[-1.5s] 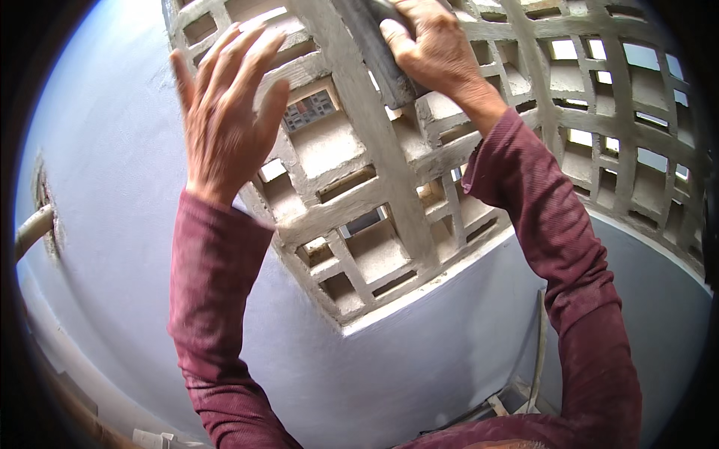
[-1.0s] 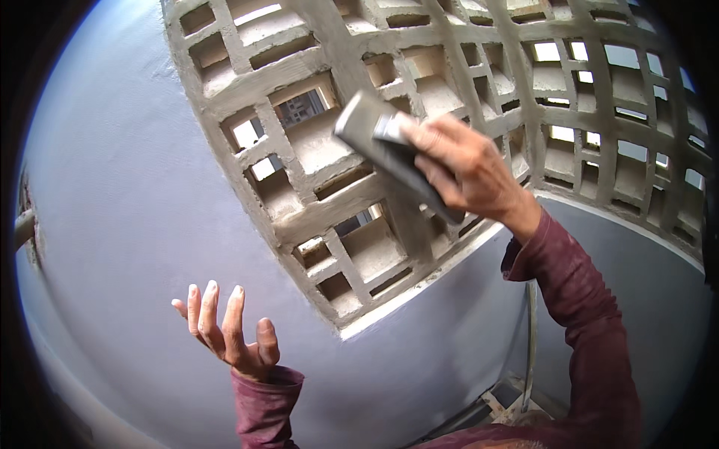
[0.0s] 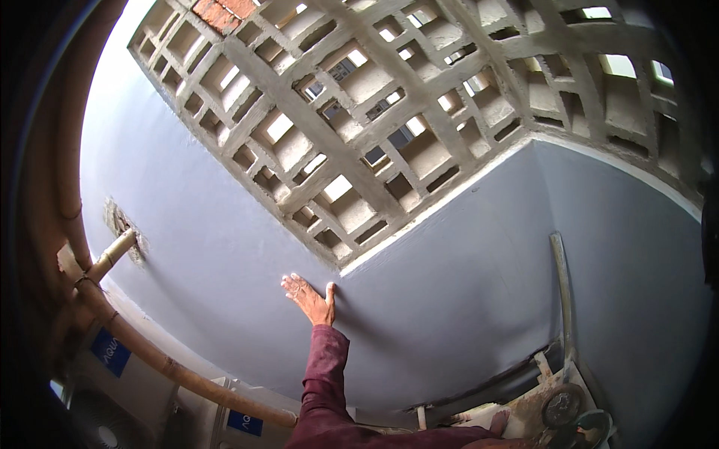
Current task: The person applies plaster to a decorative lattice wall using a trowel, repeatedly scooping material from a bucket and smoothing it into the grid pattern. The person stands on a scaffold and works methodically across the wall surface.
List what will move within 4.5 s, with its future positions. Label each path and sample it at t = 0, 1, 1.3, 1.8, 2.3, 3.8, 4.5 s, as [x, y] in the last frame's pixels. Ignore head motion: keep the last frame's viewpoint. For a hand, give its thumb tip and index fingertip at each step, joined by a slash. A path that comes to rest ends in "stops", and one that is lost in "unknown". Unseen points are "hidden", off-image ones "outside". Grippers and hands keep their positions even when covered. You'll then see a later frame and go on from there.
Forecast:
black plastering trowel: [490, 334] [567, 438] [559, 422] [551, 418] [549, 419] [305, 81] [299, 69]
left hand: [333, 283]/[293, 275] outside/[461, 447] outside outside outside [365, 299]/[339, 297] [367, 302]/[342, 300]
right hand: [569, 399]/[571, 390] [576, 434]/[576, 435] [566, 417]/[567, 418] [556, 415]/[558, 418] [554, 419]/[554, 417] [327, 70]/[293, 66] [316, 56]/[287, 57]

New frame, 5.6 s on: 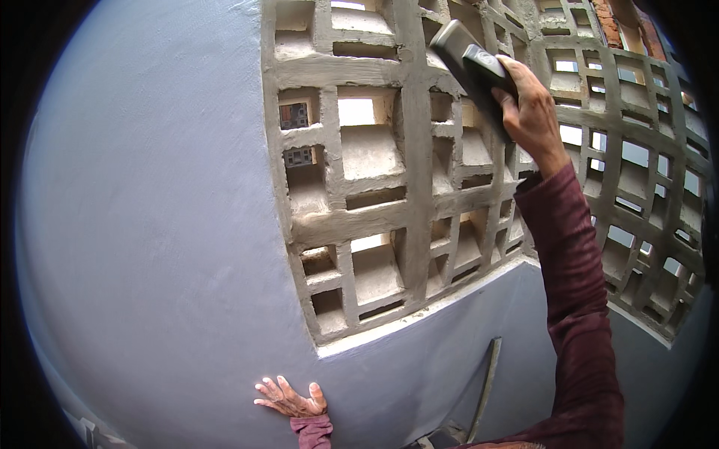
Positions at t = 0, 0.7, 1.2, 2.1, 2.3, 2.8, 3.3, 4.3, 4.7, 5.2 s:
black plastering trowel: [477, 79] [430, 76] [414, 125] [417, 101] [429, 53] [419, 124] [424, 131] [435, 121] [427, 144] [452, 255]
right hand: [499, 87]/[496, 57] [439, 65]/[437, 36] [426, 121]/[420, 89] [430, 90]/[422, 58] [438, 37]/[431, 14] [430, 120]/[423, 88] [436, 130]/[427, 93] [447, 119]/[444, 82] [437, 140]/[431, 105] [462, 264]/[461, 229]

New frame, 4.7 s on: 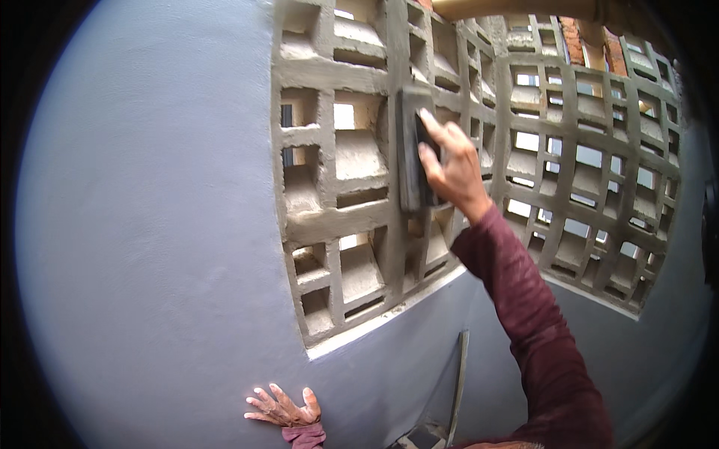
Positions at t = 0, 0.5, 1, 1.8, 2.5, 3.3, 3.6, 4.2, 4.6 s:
black plastering trowel: [419, 149] [442, 251] [462, 387] outside outside outside outside outside outside
right hand: [429, 146]/[426, 113] [450, 259]/[450, 227] [487, 448]/[478, 447] outside outside outside outside outside outside

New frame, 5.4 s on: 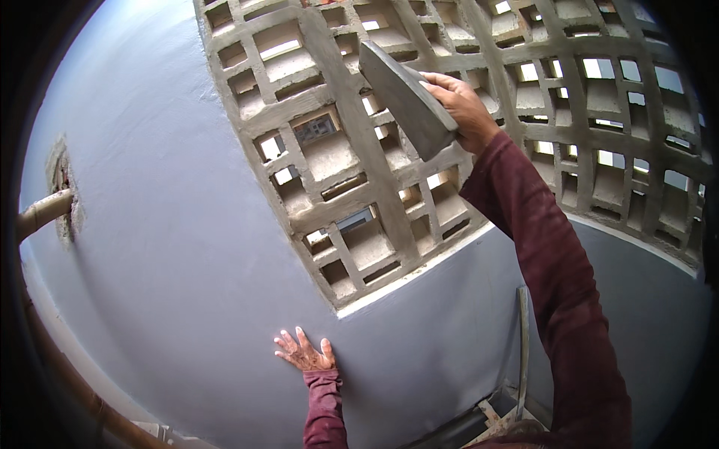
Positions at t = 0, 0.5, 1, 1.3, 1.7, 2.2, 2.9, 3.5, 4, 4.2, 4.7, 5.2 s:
black plastering trowel: [408, 101] [388, 86] [384, 76] [380, 75] [392, 74] [388, 80] [365, 112] [362, 75] [386, 84] [382, 84] [386, 64] [353, 120]
right hand: [420, 84]/[410, 81] [397, 68]/[387, 69] [389, 59]/[385, 68] [387, 57]/[380, 64] [401, 56]/[391, 62] [397, 75]/[397, 58] [390, 118]/[383, 90] [390, 85]/[383, 60] [395, 68]/[386, 63] [389, 67]/[380, 62] [397, 52]/[387, 45] [383, 122]/[366, 98]

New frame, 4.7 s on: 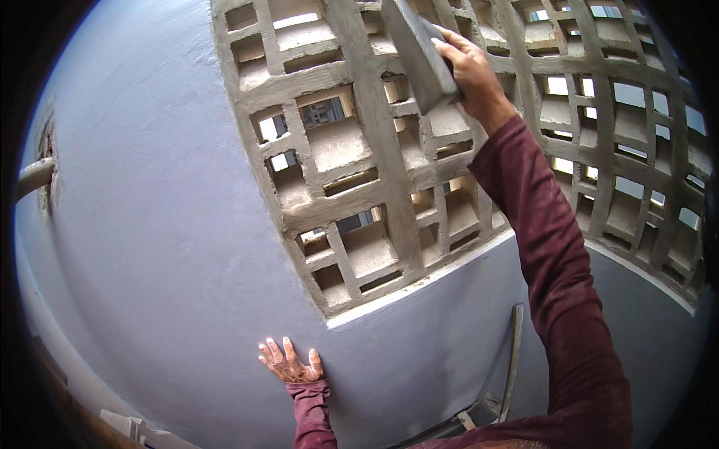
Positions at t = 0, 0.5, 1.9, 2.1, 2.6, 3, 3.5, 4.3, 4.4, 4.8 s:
black plastering trowel: [420, 52] [376, 107] [389, 39] [392, 99] [390, 62] [467, 274] outside outside outside [550, 435]
right hand: [435, 40]/[423, 32] [409, 114]/[394, 84] [416, 46]/[395, 26] [423, 103]/[399, 85] [421, 76]/[396, 55] [491, 282]/[477, 262] outside outside outside [562, 441]/[556, 435]

